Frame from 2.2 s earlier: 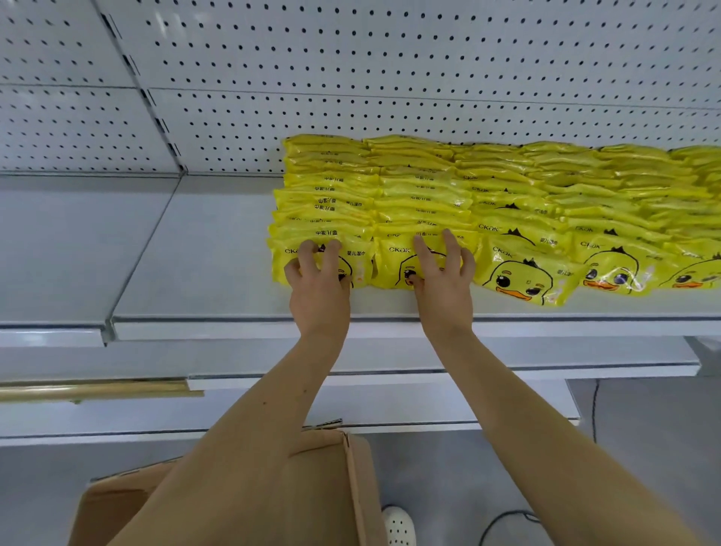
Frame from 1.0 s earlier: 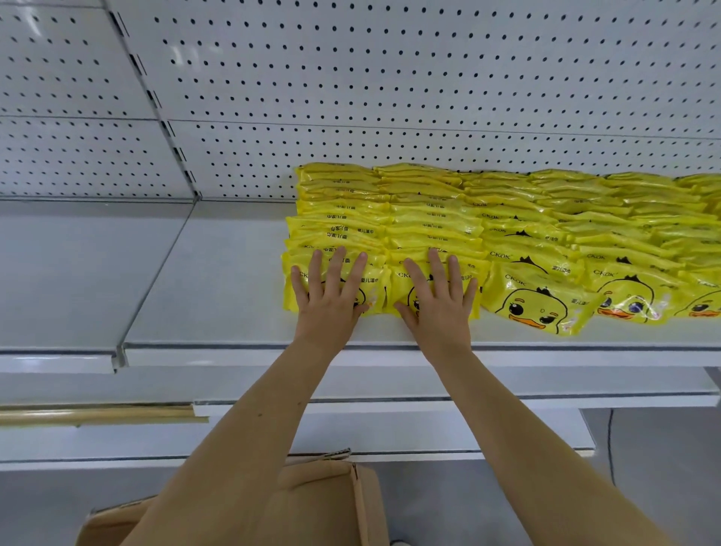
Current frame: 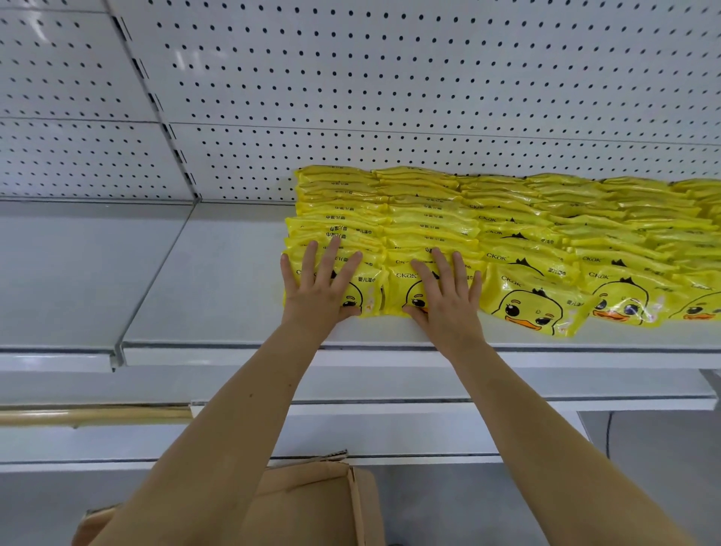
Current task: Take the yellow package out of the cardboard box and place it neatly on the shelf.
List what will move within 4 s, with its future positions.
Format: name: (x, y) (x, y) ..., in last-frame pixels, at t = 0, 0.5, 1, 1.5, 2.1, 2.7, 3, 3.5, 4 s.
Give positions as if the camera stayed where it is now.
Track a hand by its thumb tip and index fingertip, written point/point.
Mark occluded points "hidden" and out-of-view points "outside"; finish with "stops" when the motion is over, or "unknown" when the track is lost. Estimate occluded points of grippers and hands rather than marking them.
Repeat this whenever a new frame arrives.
left hand: (361, 318)/(358, 251) (373, 374)/(363, 297) (448, 396)/(434, 323) (500, 373)/(486, 312) (462, 323)/(456, 266) (463, 310)/(467, 247) (467, 311)/(466, 250) stops
right hand: (406, 307)/(419, 265) (444, 361)/(484, 305) (560, 391)/(616, 329) (573, 343)/(598, 288) (515, 310)/(531, 262) (504, 297)/(520, 247) (509, 300)/(523, 251) (510, 308)/(517, 251) (511, 299)/(526, 248)

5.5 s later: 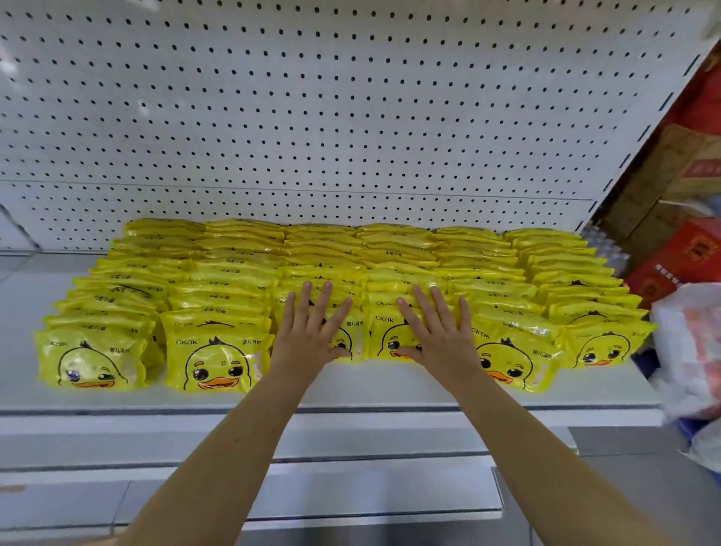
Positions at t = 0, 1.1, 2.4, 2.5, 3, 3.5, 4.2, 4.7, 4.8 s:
left hand: (351, 357)/(344, 293) (351, 358)/(348, 294) (427, 356)/(434, 296) (426, 354)/(437, 299) (442, 363)/(440, 304) (436, 349)/(437, 291) (432, 360)/(429, 297) (464, 367)/(456, 307) (476, 369)/(467, 308)
right hand: (396, 349)/(405, 297) (392, 347)/(399, 302) (499, 356)/(501, 313) (499, 358)/(503, 315) (482, 358)/(507, 314) (480, 348)/(506, 304) (488, 355)/(504, 320) (528, 367)/(566, 326) (544, 368)/(584, 328)

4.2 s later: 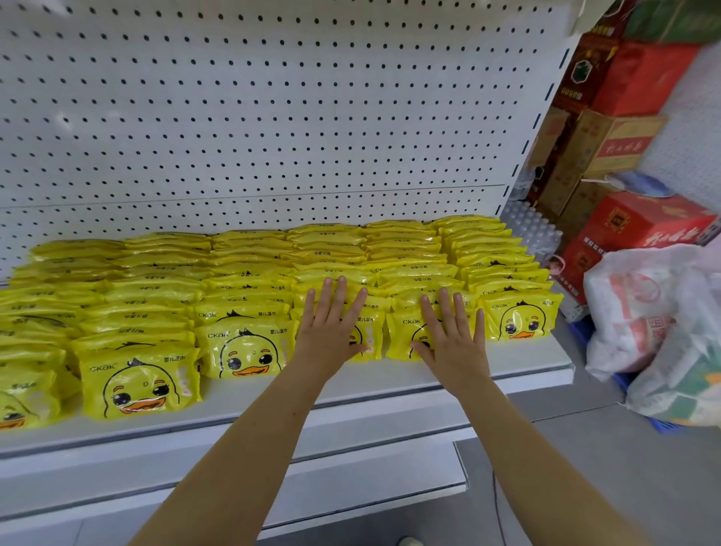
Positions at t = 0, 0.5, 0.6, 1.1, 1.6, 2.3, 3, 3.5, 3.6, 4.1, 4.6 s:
left hand: (365, 352)/(355, 291) (388, 355)/(375, 298) (399, 355)/(385, 298) (459, 349)/(445, 294) (466, 340)/(452, 295) (462, 340)/(455, 291) (452, 343)/(452, 291) (455, 346)/(447, 294) (465, 340)/(453, 287) (410, 358)/(384, 310) (301, 365)/(264, 320)
right hand: (413, 339)/(428, 305) (446, 346)/(474, 304) (458, 346)/(489, 305) (508, 325)/(538, 283) (499, 325)/(524, 280) (497, 315)/(516, 274) (497, 327)/(508, 286) (497, 324)/(509, 282) (500, 323)/(513, 283) (469, 331)/(492, 288) (362, 351)/(380, 304)

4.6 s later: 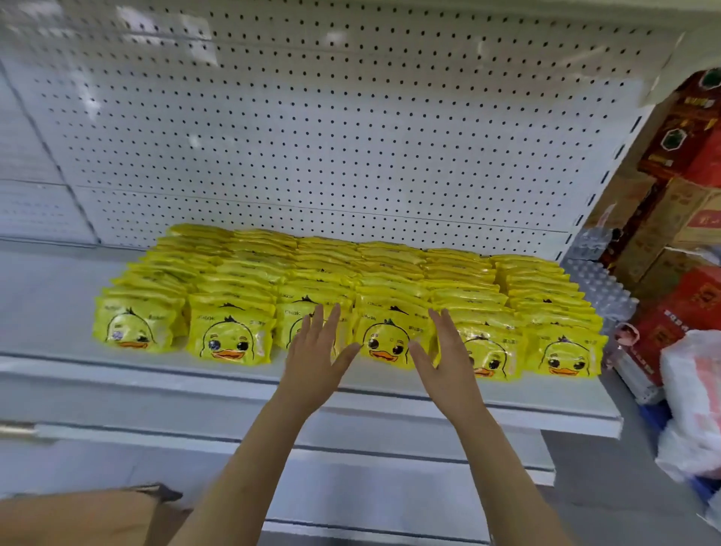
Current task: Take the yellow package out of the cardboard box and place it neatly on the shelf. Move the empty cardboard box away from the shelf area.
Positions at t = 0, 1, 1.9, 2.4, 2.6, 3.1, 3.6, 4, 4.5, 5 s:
open brown cardboard box: (85, 521) (85, 521) (85, 521) (85, 521) (85, 521) (85, 521) (85, 521) outside outside outside
left hand: (357, 341)/(334, 301) outside outside outside outside outside outside outside outside outside
right hand: (409, 340)/(429, 306) (212, 418)/(195, 389) outside outside outside/(4, 480) outside/(70, 530) outside outside outside outside

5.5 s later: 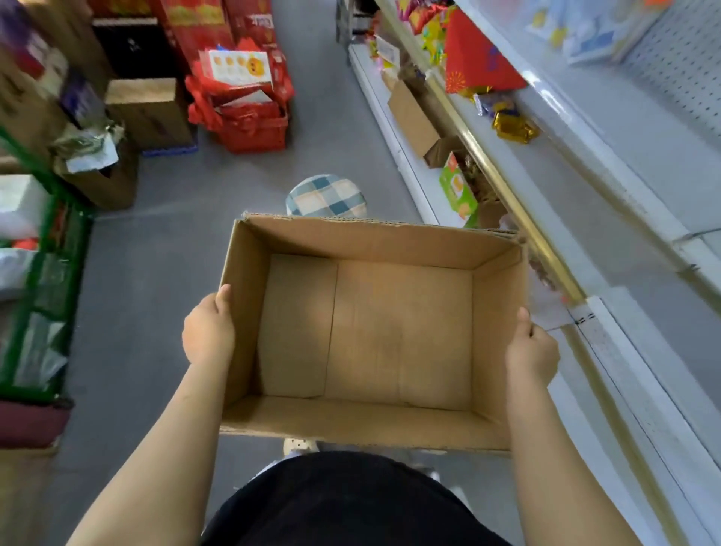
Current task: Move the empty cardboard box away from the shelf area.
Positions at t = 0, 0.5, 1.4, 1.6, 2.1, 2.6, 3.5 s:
open brown cardboard box: (370, 334) (248, 274) (199, 139) (188, 122) (174, 58) outside outside
left hand: (217, 286)/(223, 305) (39, 261)/(57, 290) (49, 100)/(58, 116) (46, 74)/(53, 90) outside/(52, 7) outside outside
right hand: (528, 311)/(509, 340) (361, 193)/(366, 224) (267, 52)/(272, 71) (253, 45)/(256, 64) outside/(239, 11) outside outside

